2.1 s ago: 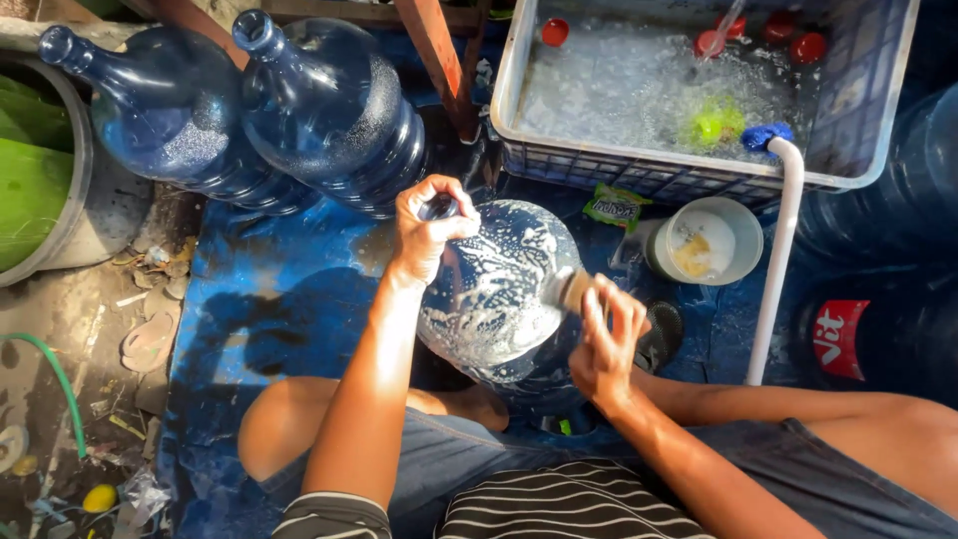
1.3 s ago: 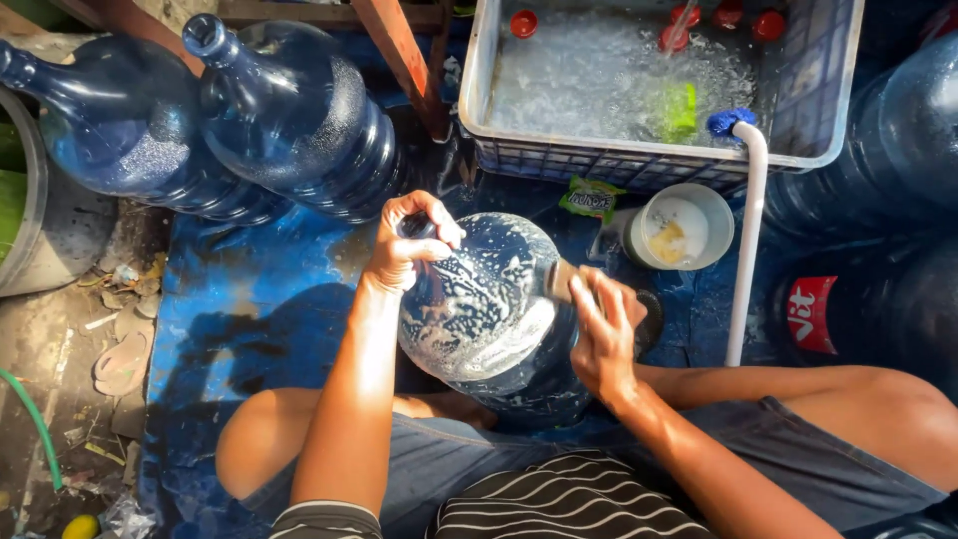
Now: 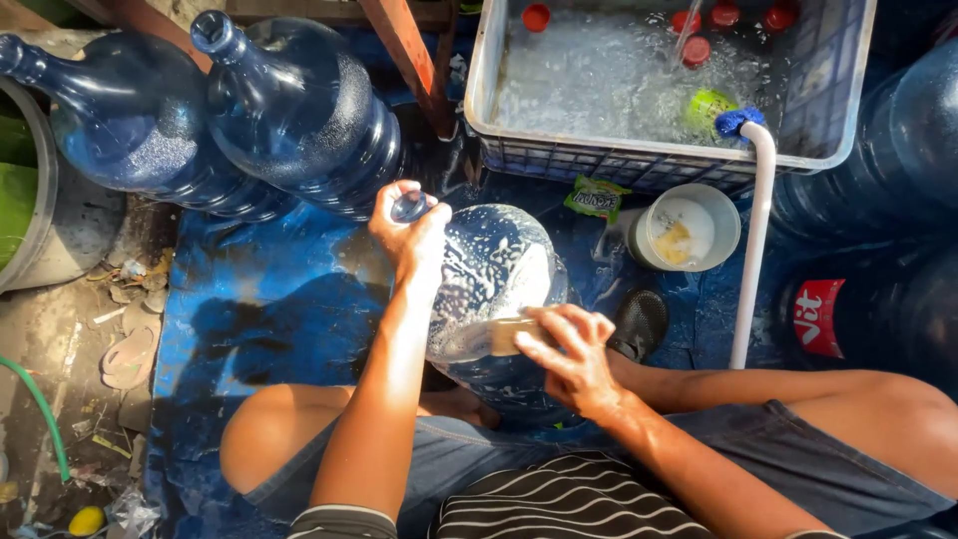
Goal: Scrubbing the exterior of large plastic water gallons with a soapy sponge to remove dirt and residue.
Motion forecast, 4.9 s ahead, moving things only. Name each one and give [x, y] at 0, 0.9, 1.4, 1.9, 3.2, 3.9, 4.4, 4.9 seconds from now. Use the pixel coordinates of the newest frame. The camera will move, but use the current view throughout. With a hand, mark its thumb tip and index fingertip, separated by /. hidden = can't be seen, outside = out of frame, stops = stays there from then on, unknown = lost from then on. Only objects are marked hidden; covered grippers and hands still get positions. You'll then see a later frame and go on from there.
soapy clear blue water gallon: [491, 299] [493, 303] [489, 299] [486, 298] [499, 318] [505, 310] [490, 306] [493, 309]
small tan sponge: [512, 335] [554, 262] [522, 290] [517, 339] hidden [537, 213] [559, 297] [559, 256]
left hand: [446, 206]/[421, 185] [456, 224]/[437, 196] [450, 219]/[435, 192] [446, 219]/[427, 191] [494, 208]/[474, 207] [494, 223]/[472, 214] [476, 216]/[457, 205] [456, 229]/[442, 211]
right hand: [546, 352]/[516, 331] [579, 303]/[546, 274] [556, 315]/[540, 292] [541, 356]/[513, 342] [492, 264]/[502, 228] [564, 254]/[529, 218] [576, 320]/[558, 292] [575, 292]/[563, 262]

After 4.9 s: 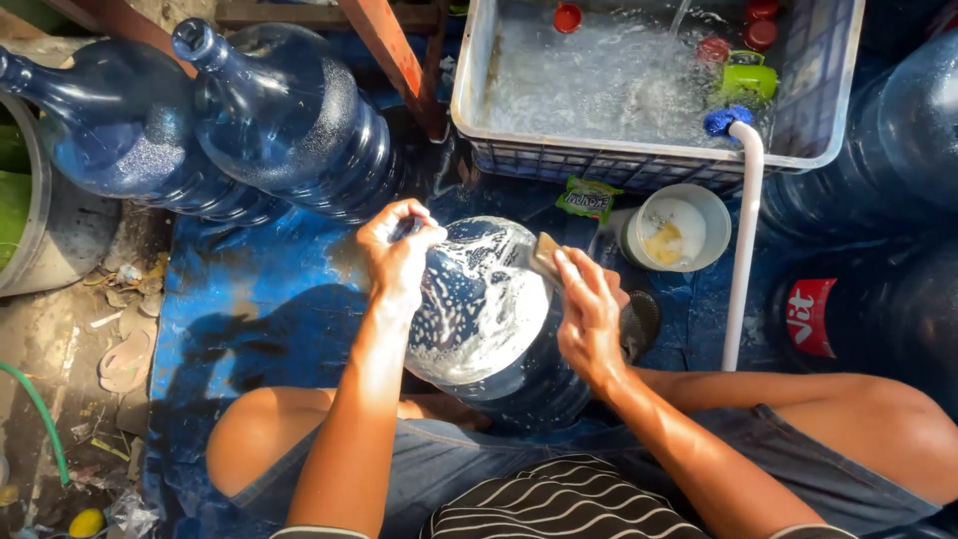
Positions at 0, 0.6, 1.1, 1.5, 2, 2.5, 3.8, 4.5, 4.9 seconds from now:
soapy clear blue water gallon: [482, 311] [475, 307] [477, 312] [477, 304] [470, 302] [471, 300] [466, 278] [470, 300] [470, 304]
small tan sponge: [546, 256] [535, 295] [499, 258] [487, 306] [533, 320] [521, 292] [604, 238] [503, 210] [473, 210]
left hand: [442, 231]/[427, 213] [432, 238]/[414, 219] [448, 240]/[433, 222] [437, 232]/[426, 215] [426, 226]/[414, 209] [424, 221]/[416, 206] [449, 217]/[430, 210] [465, 234]/[459, 231] [468, 238]/[460, 236]
right hand: [564, 293]/[550, 263] [556, 323]/[524, 302] [554, 276]/[514, 245] [542, 320]/[502, 298] [550, 341]/[518, 322] [550, 324]/[535, 291] [616, 267]/[618, 218] [512, 256]/[507, 213] [515, 239]/[479, 209]

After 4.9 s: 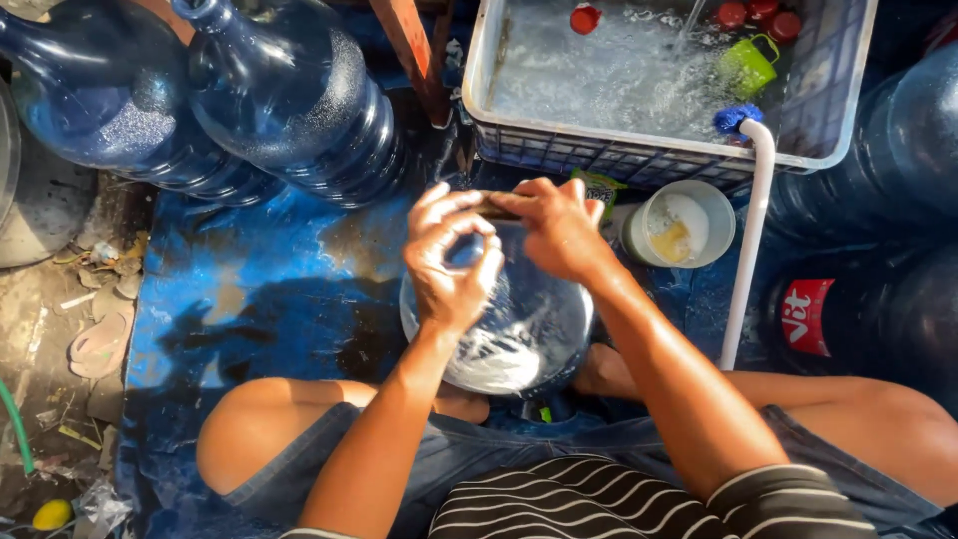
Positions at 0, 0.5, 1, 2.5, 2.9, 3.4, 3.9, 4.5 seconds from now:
soapy clear blue water gallon: [498, 307] [475, 291] [471, 286] [491, 292] [493, 290] [504, 280] [498, 264] [478, 275]
small tan sponge: [497, 208] [547, 248] [490, 329] [484, 315] [480, 332] [670, 227] [651, 215] [552, 235]
left hand: [499, 238]/[492, 235] [431, 208]/[406, 192] [419, 193]/[398, 186] [453, 219]/[438, 205] [464, 224]/[444, 210] [450, 217]/[428, 206] [438, 186]/[407, 177] [390, 209]/[356, 211]
right hand: [539, 240]/[502, 207] [560, 292]/[551, 260] [528, 349]/[507, 319] [549, 311]/[507, 290] [545, 357]/[487, 320] [675, 236]/[684, 239] [670, 235]/[665, 207] [552, 263]/[554, 228]

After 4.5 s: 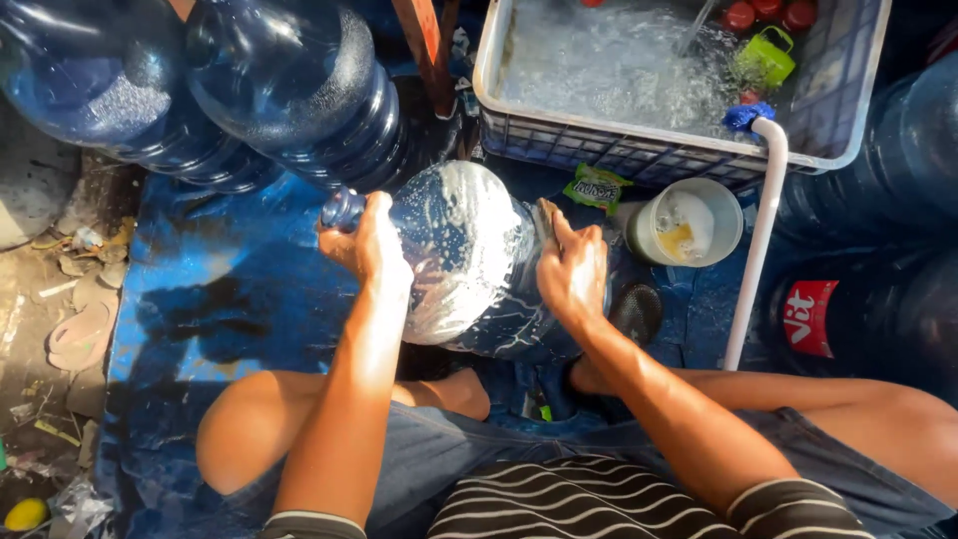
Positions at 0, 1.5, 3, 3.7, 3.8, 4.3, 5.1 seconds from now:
small tan sponge: [546, 226] [527, 219] [545, 222] [546, 231] [551, 248] [534, 215] [507, 197]
left hand: [383, 198]/[348, 200] [363, 198]/[331, 212] [390, 191]/[361, 185] [411, 204]/[389, 188] [404, 197]/[383, 183] [410, 194]/[387, 181] [375, 207]/[340, 214]
right hand: [547, 254]/[549, 220] [512, 244]/[526, 221] [536, 247]/[543, 235] [543, 247]/[547, 237] [544, 260]/[549, 248] [529, 243]/[536, 226] [504, 221]/[512, 205]

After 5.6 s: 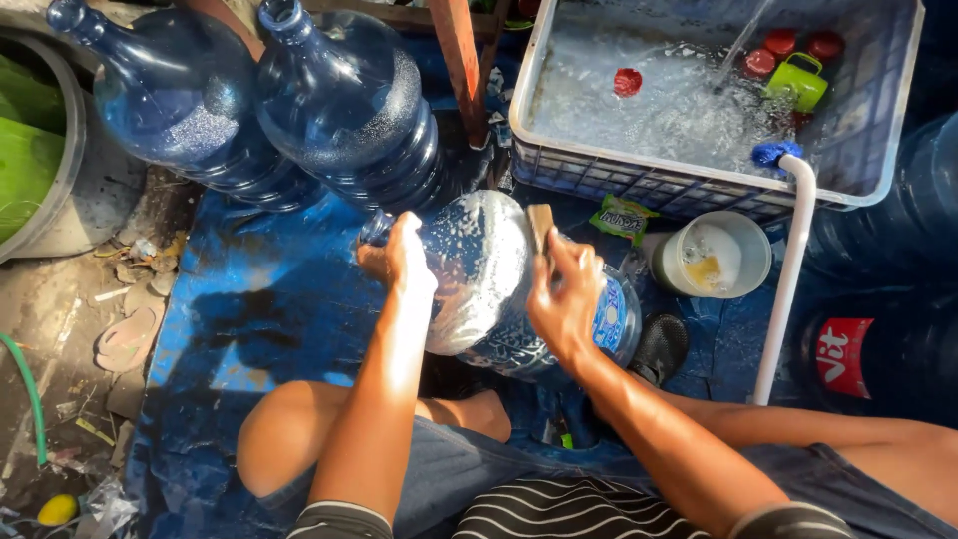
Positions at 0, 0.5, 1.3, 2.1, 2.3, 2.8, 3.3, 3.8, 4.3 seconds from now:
soapy clear blue water gallon: [506, 284] [506, 280] [509, 290] [520, 299] [516, 297] [507, 290] [524, 284] [523, 287] [518, 291]
small tan sponge: [539, 226] [474, 331] [576, 258] [580, 326] [590, 255] [588, 259] [603, 263] [602, 283] [597, 309]
left hand: [416, 220]/[381, 224] [398, 218]/[390, 221] [421, 221]/[391, 225] [416, 234]/[377, 235] [415, 235]/[380, 234] [402, 234]/[376, 231] [447, 245]/[418, 222] [447, 231]/[410, 197] [417, 235]/[384, 236]
right hand: [538, 264]/[547, 237] [505, 328]/[492, 310] [575, 291]/[582, 270] [564, 345]/[577, 328] [594, 287]/[599, 269] [599, 293]/[598, 266] [613, 298]/[614, 267] [592, 315]/[592, 290] [591, 339]/[602, 313]

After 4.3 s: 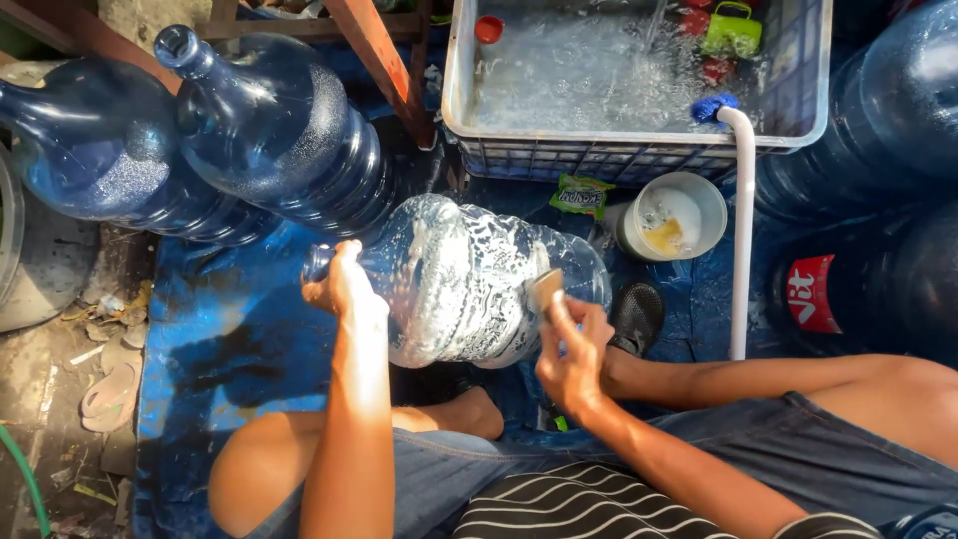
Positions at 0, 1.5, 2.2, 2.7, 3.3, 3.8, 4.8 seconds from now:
soapy clear blue water gallon: [472, 284] [485, 274] [487, 278] [490, 284] [498, 288] [480, 257] [470, 256]
small tan sponge: [545, 290] [519, 264] [536, 246] [513, 231] [667, 212] [597, 201] [527, 289]
left hand: [358, 247]/[325, 253] [388, 233]/[355, 234] [387, 235]/[355, 236] [390, 238]/[357, 235] [409, 260]/[374, 241] [376, 227]/[339, 231] [347, 238]/[320, 247]
right hand: [545, 321]/[549, 295] [506, 298]/[515, 261] [543, 283]/[520, 262] [539, 269]/[524, 231] [665, 219]/[678, 211] [609, 221]/[614, 193] [516, 312]/[524, 284]

